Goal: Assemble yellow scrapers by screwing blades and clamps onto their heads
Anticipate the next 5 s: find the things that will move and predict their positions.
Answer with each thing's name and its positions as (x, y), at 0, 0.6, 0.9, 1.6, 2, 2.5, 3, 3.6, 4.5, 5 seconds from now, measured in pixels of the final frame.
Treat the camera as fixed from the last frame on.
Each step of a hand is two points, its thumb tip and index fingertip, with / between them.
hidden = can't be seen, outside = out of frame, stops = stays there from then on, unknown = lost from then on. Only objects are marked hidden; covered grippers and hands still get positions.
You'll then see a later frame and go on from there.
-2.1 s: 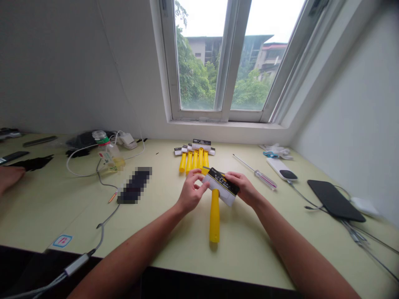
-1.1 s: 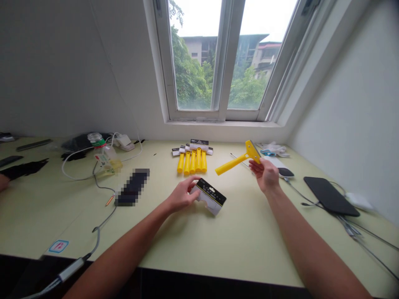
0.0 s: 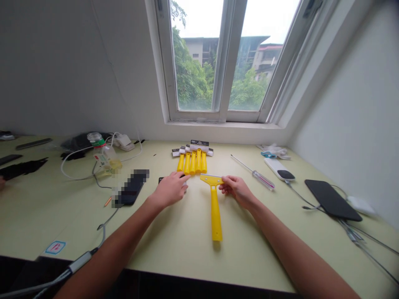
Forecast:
yellow scraper handle: (215, 206) (214, 205) (206, 199) (196, 202) (194, 205) (195, 204) (195, 205) stops
purple-handled screwdriver: (256, 174) (256, 174) (256, 174) (257, 161) (228, 164) (225, 165) (225, 165) (227, 164) (211, 166) (214, 168)
silver scraper blade: (212, 175) (211, 174) (211, 169) (216, 189) (213, 195) (214, 194) (213, 195) (213, 196) (214, 200) (213, 201)
left hand: (185, 187)/(190, 179) (188, 182)/(192, 176) (210, 190)/(215, 195) (201, 206)/(209, 187) (200, 208)/(211, 199) (200, 207)/(211, 198) (199, 208)/(211, 199) (197, 209)/(211, 201) (195, 212)/(210, 205) (195, 212)/(210, 206)
right hand: (221, 177)/(221, 185) (221, 177)/(221, 184) (222, 171)/(217, 176) (271, 153)/(274, 155) (244, 142)/(246, 143) (238, 146)/(240, 147) (233, 144)/(242, 146) (238, 142)/(243, 145) (215, 148)/(221, 150) (218, 148)/(230, 152)

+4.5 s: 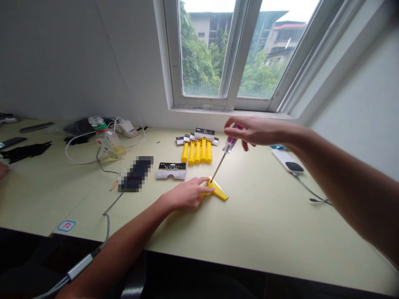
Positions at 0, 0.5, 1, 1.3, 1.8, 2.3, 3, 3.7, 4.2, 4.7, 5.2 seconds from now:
yellow scraper handle: (199, 194) (199, 194) (200, 193) (202, 193) (203, 193) (205, 192) stops
purple-handled screwdriver: (226, 152) (229, 155) (229, 155) (233, 154) (230, 154) (231, 152) (251, 157) (254, 158) (250, 157) (255, 160) (257, 155)
silver scraper blade: (219, 188) (219, 188) (223, 193) (224, 195) (224, 194) (226, 195) (227, 194) (228, 195) (228, 196) stops
left hand: (200, 198)/(215, 192) (200, 199)/(215, 193) (221, 181)/(219, 180) (221, 179)/(222, 182) (221, 180)/(219, 181) (222, 179)/(217, 180) (224, 181)/(219, 181) (223, 180)/(224, 178) (224, 182)/(222, 181) (223, 184)/(221, 182) (214, 183)/(223, 187)
right hand: (226, 134)/(231, 137) (229, 135)/(241, 139) (231, 137)/(227, 128) (233, 128)/(237, 129) (230, 129)/(223, 124) (227, 134)/(224, 132) (233, 137)/(224, 123) (231, 138)/(218, 128) (227, 143)/(226, 124) (226, 146)/(219, 132) (242, 139)/(232, 125)

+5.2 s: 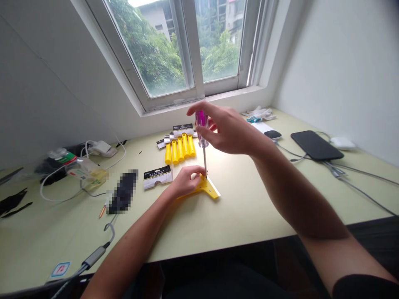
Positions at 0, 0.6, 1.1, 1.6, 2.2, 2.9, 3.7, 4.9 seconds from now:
purple-handled screwdriver: (203, 143) (202, 142) (205, 150) (206, 149) (205, 150) (206, 153) (209, 159) (209, 160)
left hand: (199, 176)/(208, 177) (203, 176)/(207, 175) (195, 172)/(199, 171) (195, 173)/(200, 173) (195, 173)/(200, 173) (195, 173)/(200, 173) (198, 170)/(203, 168) (214, 187)/(216, 189)
right hand: (199, 128)/(186, 117) (201, 124)/(189, 114) (201, 134)/(191, 125) (202, 134)/(192, 123) (200, 134)/(191, 123) (206, 139)/(191, 130) (203, 142)/(195, 135) (206, 153)/(198, 147)

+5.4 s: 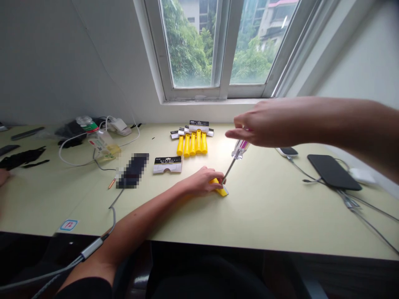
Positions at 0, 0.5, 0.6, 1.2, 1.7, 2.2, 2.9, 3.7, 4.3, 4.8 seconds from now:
purple-handled screwdriver: (231, 157) (230, 156) (229, 156) (233, 155) (236, 154) (232, 155) (230, 156) (230, 156) (240, 155) (259, 141)
left hand: (223, 188)/(222, 188) (223, 188)/(223, 189) (223, 189)/(222, 189) (223, 188)/(224, 189) (223, 188)/(223, 189) (223, 189)/(221, 188) (224, 187)/(226, 189) (224, 189)/(225, 190) (217, 186)/(223, 188) (210, 168)/(216, 170)

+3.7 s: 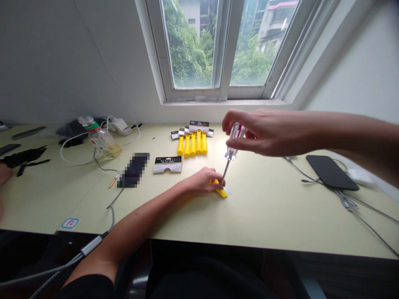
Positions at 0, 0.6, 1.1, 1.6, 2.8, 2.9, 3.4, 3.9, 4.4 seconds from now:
yellow scraper handle: (202, 185) (200, 187) (201, 188) (198, 177) (191, 181) (191, 182) (190, 182) (189, 185) (176, 170)
purple-handled screwdriver: (229, 155) (239, 155) (258, 141) (242, 154) (236, 165) (242, 167) (244, 171) (241, 169) (237, 170)
left hand: (223, 189)/(225, 190) (217, 186)/(223, 188) (210, 168)/(216, 170) (208, 180)/(201, 178) (207, 174)/(197, 175) (207, 175)/(197, 175) (205, 173)/(197, 175) (202, 175)/(196, 177) (186, 158)/(180, 160)
right hand: (232, 146)/(228, 139) (241, 138)/(243, 134) (257, 114)/(256, 105) (226, 159)/(225, 156) (216, 168)/(216, 169) (215, 168)/(217, 170) (214, 167)/(215, 170) (213, 171)/(210, 168) (210, 170)/(207, 169)

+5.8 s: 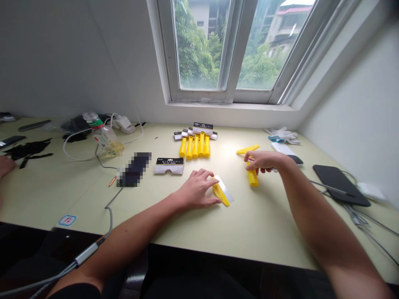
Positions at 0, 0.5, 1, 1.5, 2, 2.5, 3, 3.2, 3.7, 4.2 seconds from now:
yellow scraper handle: (251, 166) (260, 171) stops
purple-handled screwdriver: (299, 178) (301, 173) (257, 177) (268, 176) (249, 180) (248, 175) (260, 171) (258, 173) (277, 173) (297, 169)
yellow clamp plate: (220, 194) (223, 194) (219, 190) (210, 168) (203, 162) (204, 163) (206, 165) (207, 165) (206, 167) (198, 174)
silver scraper blade: (226, 190) (226, 190) (228, 194) (233, 177) stops
small metal nut: hidden hidden hidden (219, 195) (217, 195) (214, 185) (220, 176) stops
small metal nut: hidden hidden hidden (213, 183) (213, 183) (212, 184) (217, 176) stops
left hand: (221, 202)/(221, 184) (229, 208)/(226, 177) (224, 203)/(223, 179) (212, 177)/(207, 161) (206, 170)/(200, 156) (207, 171)/(201, 157) (208, 173)/(203, 158) (208, 173)/(203, 159) (209, 175)/(204, 162) (198, 182)/(201, 172)
right hand: (249, 170)/(247, 163) (247, 176)/(244, 168) (227, 192)/(219, 179) (232, 179)/(230, 171) (216, 196)/(216, 182) (212, 185)/(215, 174) (218, 176)/(222, 167) (219, 172)/(222, 168) (233, 174)/(234, 167) (245, 169)/(246, 164)

